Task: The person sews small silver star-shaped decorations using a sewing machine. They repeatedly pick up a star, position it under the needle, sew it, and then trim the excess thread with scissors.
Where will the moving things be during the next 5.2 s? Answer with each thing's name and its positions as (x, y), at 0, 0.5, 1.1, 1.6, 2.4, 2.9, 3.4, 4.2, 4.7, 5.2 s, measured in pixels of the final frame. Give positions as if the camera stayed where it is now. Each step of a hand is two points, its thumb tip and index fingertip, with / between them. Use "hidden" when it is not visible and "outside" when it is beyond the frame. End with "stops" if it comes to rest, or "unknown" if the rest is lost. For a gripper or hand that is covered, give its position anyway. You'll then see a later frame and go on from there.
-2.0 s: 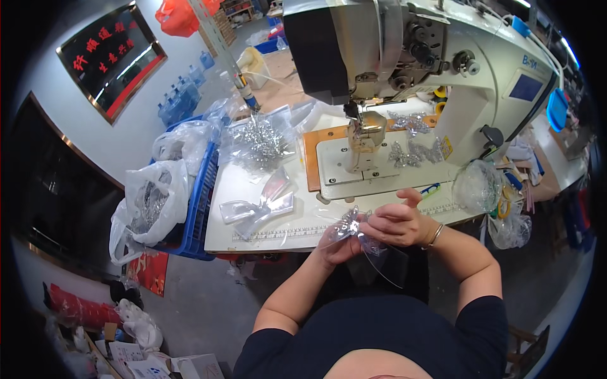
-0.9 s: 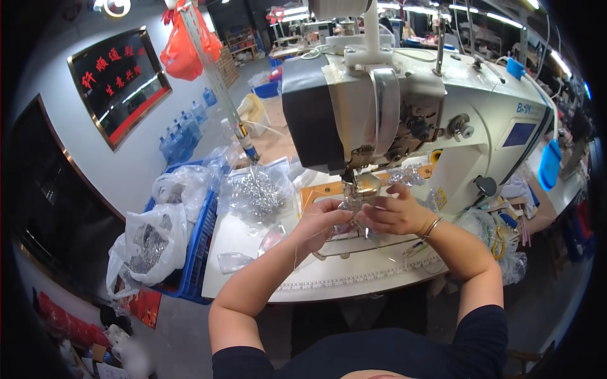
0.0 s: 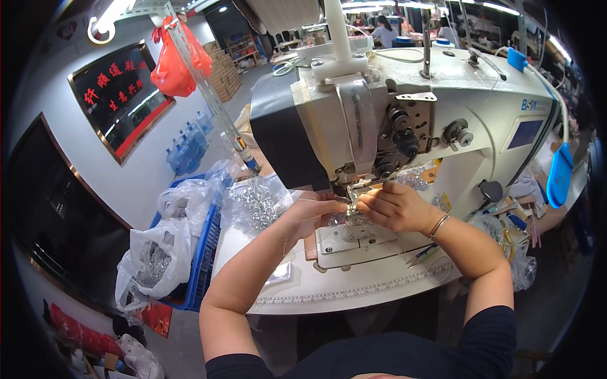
silver butterfly decoration on clear plastic strap: (349, 210) (349, 207) (346, 207) (347, 208) (349, 209) (345, 257) (341, 271) (342, 273) (346, 276) (344, 283)
green and blue thread snips: (424, 255) (424, 255) (424, 255) (424, 255) (424, 255) (419, 257) (409, 258) (367, 275) (395, 267) (362, 287)
left hand: (345, 205)/(344, 200) (340, 204)/(343, 196) (338, 201)/(337, 186) (337, 204)/(333, 195) (339, 204)/(336, 193) (333, 267)/(332, 247) (331, 280)/(329, 262) (332, 285)/(332, 267) (338, 294)/(345, 288) (338, 305)/(348, 300)
right hand: (377, 209)/(364, 204) (378, 210)/(364, 200) (382, 206)/(362, 196) (384, 205)/(363, 197) (384, 200)/(361, 194) (430, 258)/(424, 246) (410, 260)/(408, 252) (371, 278)/(374, 267) (391, 276)/(399, 262) (372, 293)/(374, 283)

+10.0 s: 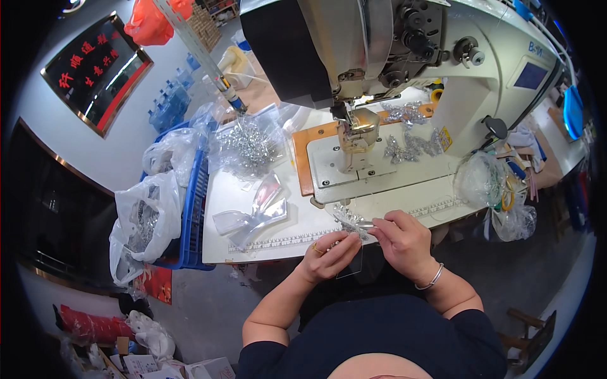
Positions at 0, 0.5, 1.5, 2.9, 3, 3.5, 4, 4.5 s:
silver butterfly decoration on clear plastic strap: (349, 221) (343, 223) (360, 227) (359, 220) (359, 220) (355, 224) stops
green and blue thread snips: (366, 225) (397, 205) (419, 207) stops
left hand: (349, 245)/(357, 243) (336, 232)/(337, 223) (339, 253)/(346, 256) (341, 231)/(332, 209) (339, 232)/(331, 209) (341, 221)/(337, 209) (335, 222)/(327, 208) (322, 219)/(328, 208)
right hand: (375, 231)/(380, 223) (399, 206)/(403, 199) (401, 218)/(375, 220) (375, 219)/(375, 203) (374, 220)/(375, 204) (369, 220)/(369, 209) (375, 214)/(369, 208) (381, 208)/(373, 206)

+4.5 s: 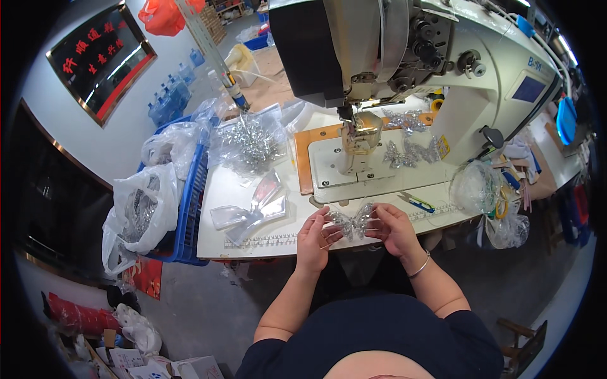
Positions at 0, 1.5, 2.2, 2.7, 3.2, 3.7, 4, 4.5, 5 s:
silver butterfly decoration on clear plastic strap: (353, 224) (346, 229) (341, 230) (296, 192) hidden hidden hidden hidden hidden
green and blue thread snips: (417, 202) (417, 202) (416, 195) (416, 193) (433, 188) (441, 196) stops
left hand: (321, 218)/(326, 208) (332, 248)/(341, 247) (331, 258)/(339, 252) (279, 187)/(277, 182) (228, 158)/(222, 157) (255, 208)/(251, 204) (257, 205)/(253, 205) (272, 191)/(260, 189) (272, 190)/(260, 187)
right hand: (379, 210)/(370, 208) (397, 214)/(391, 211) (360, 237)/(360, 222) (420, 196)/(421, 189) (432, 192)/(437, 178) (399, 197)/(399, 188) (352, 212)/(351, 203) (284, 182)/(282, 174) (278, 179)/(280, 170)

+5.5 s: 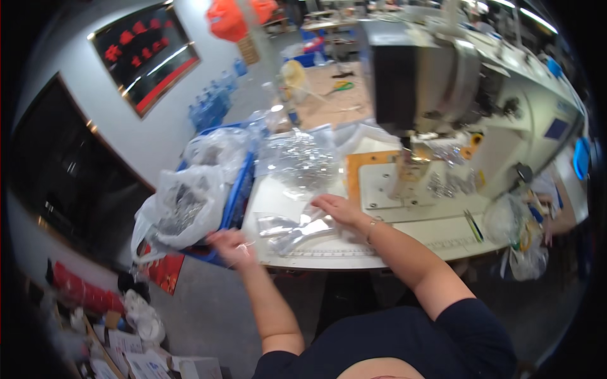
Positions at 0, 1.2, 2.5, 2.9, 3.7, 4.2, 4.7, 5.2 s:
clear plastic strap piece: (308, 214) (377, 241) (370, 234) (370, 234) (389, 219) (395, 261) (387, 258) (395, 261)
silver butterfly decoration: (441, 186) (435, 188) (433, 207) (416, 242) (410, 261) (414, 249) (399, 251) (402, 249)
left hand: (219, 234)/(214, 230) (376, 277)/(385, 261) (411, 220)/(417, 214) (395, 256)/(392, 244) (385, 234)/(391, 227) (396, 264)/(403, 256) (383, 259)/(370, 236) (390, 261)/(389, 257)
right hand: (318, 200)/(313, 204) (433, 201)/(442, 177) (445, 202)/(450, 180) (418, 252)/(419, 244) (416, 267)/(411, 262) (409, 262)/(407, 252) (418, 255)/(409, 245) (409, 253)/(407, 246)

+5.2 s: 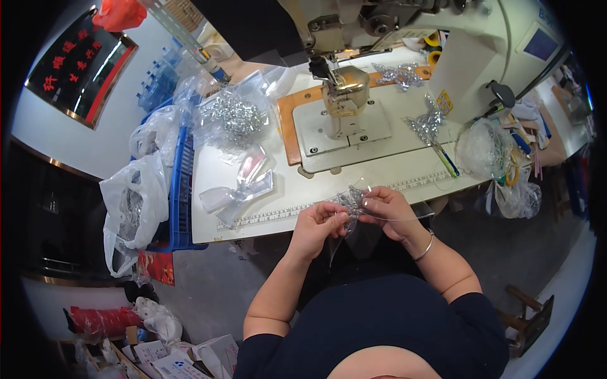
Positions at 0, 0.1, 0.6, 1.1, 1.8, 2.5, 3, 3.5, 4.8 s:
clear plastic strap piece: (351, 214) (351, 211) (350, 209) (349, 209) (349, 208) (349, 206) (350, 205) (349, 206) (341, 232)
silver butterfly decoration: (350, 204) (349, 201) (346, 200) (346, 200) (346, 200) (346, 199) (346, 198) (346, 201) (356, 229)
left hand: (344, 215)/(342, 210) (344, 216)/(342, 212) (345, 212)/(343, 208) (345, 210)/(341, 210) (345, 210)/(337, 213) (346, 207)/(341, 209) (345, 207)/(341, 209) (345, 208)/(340, 203) (342, 248)/(349, 241)
right hand: (366, 202)/(365, 193) (365, 200)/(364, 192) (362, 203)/(361, 195) (362, 203)/(360, 194) (362, 202)/(359, 193) (363, 203)/(360, 194) (363, 200)/(360, 193) (363, 202)/(361, 196) (366, 234)/(356, 223)

